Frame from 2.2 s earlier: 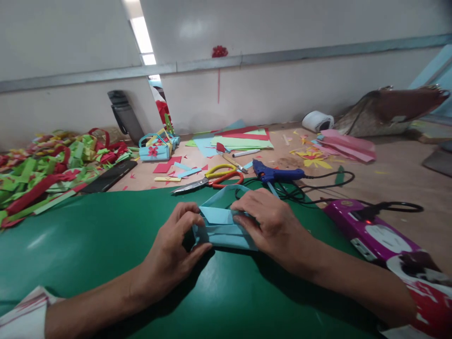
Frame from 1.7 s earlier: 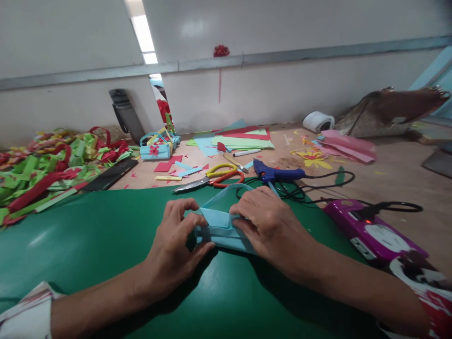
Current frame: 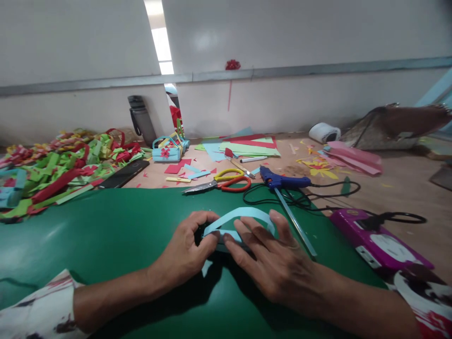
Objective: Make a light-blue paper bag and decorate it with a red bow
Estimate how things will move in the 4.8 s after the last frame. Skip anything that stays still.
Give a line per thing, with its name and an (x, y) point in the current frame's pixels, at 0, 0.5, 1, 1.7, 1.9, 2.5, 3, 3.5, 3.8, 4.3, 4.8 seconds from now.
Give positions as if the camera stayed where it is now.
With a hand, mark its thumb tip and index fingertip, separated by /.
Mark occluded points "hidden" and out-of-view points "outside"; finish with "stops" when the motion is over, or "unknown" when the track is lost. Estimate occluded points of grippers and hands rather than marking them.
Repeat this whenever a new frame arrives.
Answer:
light-blue paper bag with handle: (230, 237) (236, 227) (238, 223) (232, 222) stops
left hand: (216, 231)/(224, 229) (212, 242)/(211, 211) (206, 247)/(210, 224) (210, 244)/(210, 230) (209, 243)/(211, 230) (209, 241)/(213, 230) (209, 243)/(213, 234) (207, 241)/(212, 233) (209, 239)/(211, 233) (209, 237)/(211, 233) (207, 236)/(208, 232)
right hand: (249, 254)/(227, 240) (255, 232)/(232, 225) (257, 217)/(237, 224) (249, 219)/(231, 225) (251, 222)/(230, 226) (249, 218)/(230, 224) (249, 219)/(231, 225) (250, 217)/(233, 225) (248, 217)/(232, 223) (250, 217)/(233, 222) (248, 217)/(232, 217)

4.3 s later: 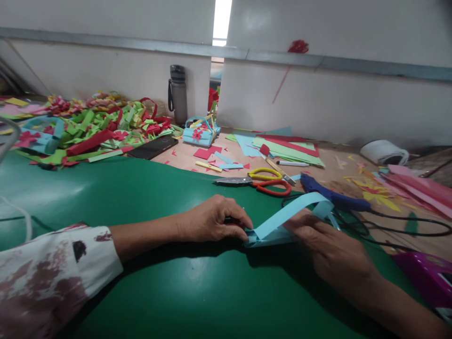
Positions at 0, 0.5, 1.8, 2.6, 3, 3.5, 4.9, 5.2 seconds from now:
light-blue paper bag with handle: (278, 230) (277, 228) (286, 242) (290, 242) (294, 246) (286, 231) (293, 229) (291, 230)
left hand: (251, 242)/(251, 236) (249, 240)/(249, 235) (274, 253)/(297, 230) (280, 246)/(308, 224) (274, 243)/(306, 228) (273, 230)/(296, 211) (278, 246)/(286, 199) (297, 280)/(300, 215)
right hand: (305, 232)/(279, 232) (300, 231)/(276, 225) (353, 226)/(353, 205) (321, 262)/(293, 216) (315, 265)/(294, 226) (330, 238)/(332, 211) (304, 231)/(296, 213) (307, 236)/(296, 212)

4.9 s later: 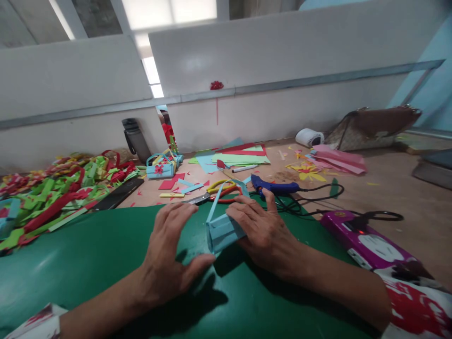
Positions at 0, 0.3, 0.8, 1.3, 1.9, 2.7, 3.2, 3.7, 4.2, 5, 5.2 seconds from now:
light-blue paper bag with handle: (226, 229) (226, 230) (218, 237) (212, 240) (217, 242) (215, 240) (213, 240) (217, 245) stops
left hand: (210, 247)/(199, 209) (221, 271)/(215, 217) (224, 251)/(224, 218) (218, 243)/(221, 222) (221, 242)/(224, 222) (218, 239)/(220, 220) (218, 239)/(219, 221) (221, 242)/(225, 230) (227, 248)/(223, 226) (222, 243)/(228, 233) (221, 241)/(228, 232)
right hand: (234, 227)/(227, 214) (241, 230)/(223, 214) (226, 234)/(211, 217) (225, 234)/(230, 235) (226, 239)/(226, 244) (226, 240)/(225, 245) (234, 252)/(225, 249) (238, 246)/(231, 239) (228, 242)/(232, 251) (232, 241)/(230, 247) (229, 241)/(229, 248)

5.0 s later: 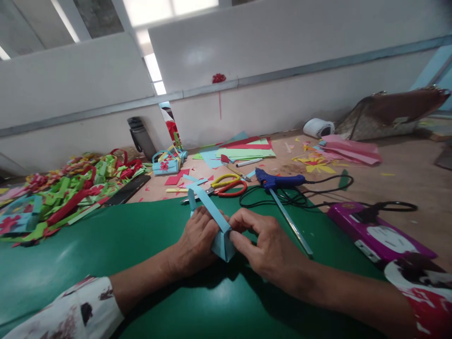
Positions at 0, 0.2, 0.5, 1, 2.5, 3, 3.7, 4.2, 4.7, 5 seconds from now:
light-blue paper bag with handle: (220, 238) (220, 238) (215, 234) (213, 234) (217, 220) (219, 220) (219, 216) (217, 217) (221, 209) (220, 209)
left hand: (225, 235)/(230, 225) (224, 234)/(230, 225) (224, 235)/(225, 219) (226, 238)/(224, 220) (197, 207)/(218, 204) (211, 219)/(203, 210) (201, 213)/(195, 207) (201, 213)/(196, 207) (199, 221)/(195, 229) (200, 224)/(199, 226)
right hand: (234, 232)/(232, 238) (231, 233)/(231, 239) (228, 245)/(227, 242) (225, 251)/(225, 246) (232, 242)/(221, 194) (240, 223)/(218, 206) (247, 219)/(246, 222) (242, 223)/(245, 225) (241, 216)/(248, 220) (239, 216)/(246, 221)

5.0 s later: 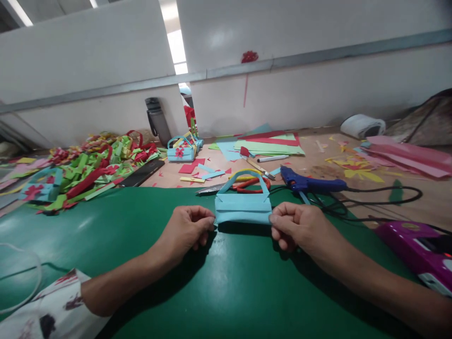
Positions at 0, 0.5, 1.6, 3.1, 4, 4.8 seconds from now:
left hand: (218, 221)/(216, 224) (219, 215)/(213, 219) (219, 211)/(213, 212) (218, 213)/(212, 222) (223, 211)/(215, 208) (234, 219)/(227, 204)
right hand: (266, 219)/(273, 226) (265, 217)/(273, 223) (266, 215)/(274, 222) (273, 213)/(281, 229) (268, 210)/(271, 191) (265, 211)/(266, 193)

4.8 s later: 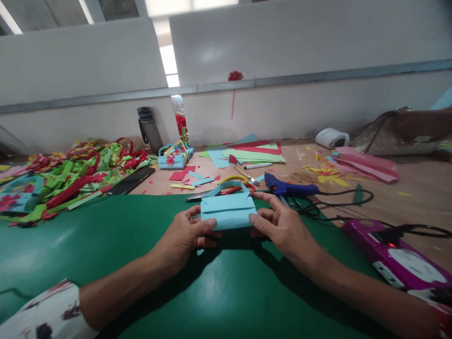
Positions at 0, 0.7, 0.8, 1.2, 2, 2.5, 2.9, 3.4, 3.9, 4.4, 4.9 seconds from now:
light-blue paper bag with handle: (228, 211) (232, 216) stops
left hand: (221, 221)/(215, 208) (214, 219)/(217, 212) (214, 225)/(216, 216) (220, 212)/(226, 216) (214, 209)/(221, 213) (222, 258)/(230, 235) (230, 258)/(227, 221) (225, 255)/(223, 220) (220, 254)/(216, 217) (219, 256)/(216, 220) (218, 255)/(219, 222)
right hand: (248, 213)/(250, 197) (251, 231)/(244, 198) (250, 234)/(246, 196) (245, 208)/(242, 196) (245, 208)/(238, 206) (246, 207)/(243, 210) (246, 207)/(240, 204) (261, 235)/(246, 215) (247, 243)/(242, 215) (250, 233)/(246, 213) (251, 232)/(240, 214)

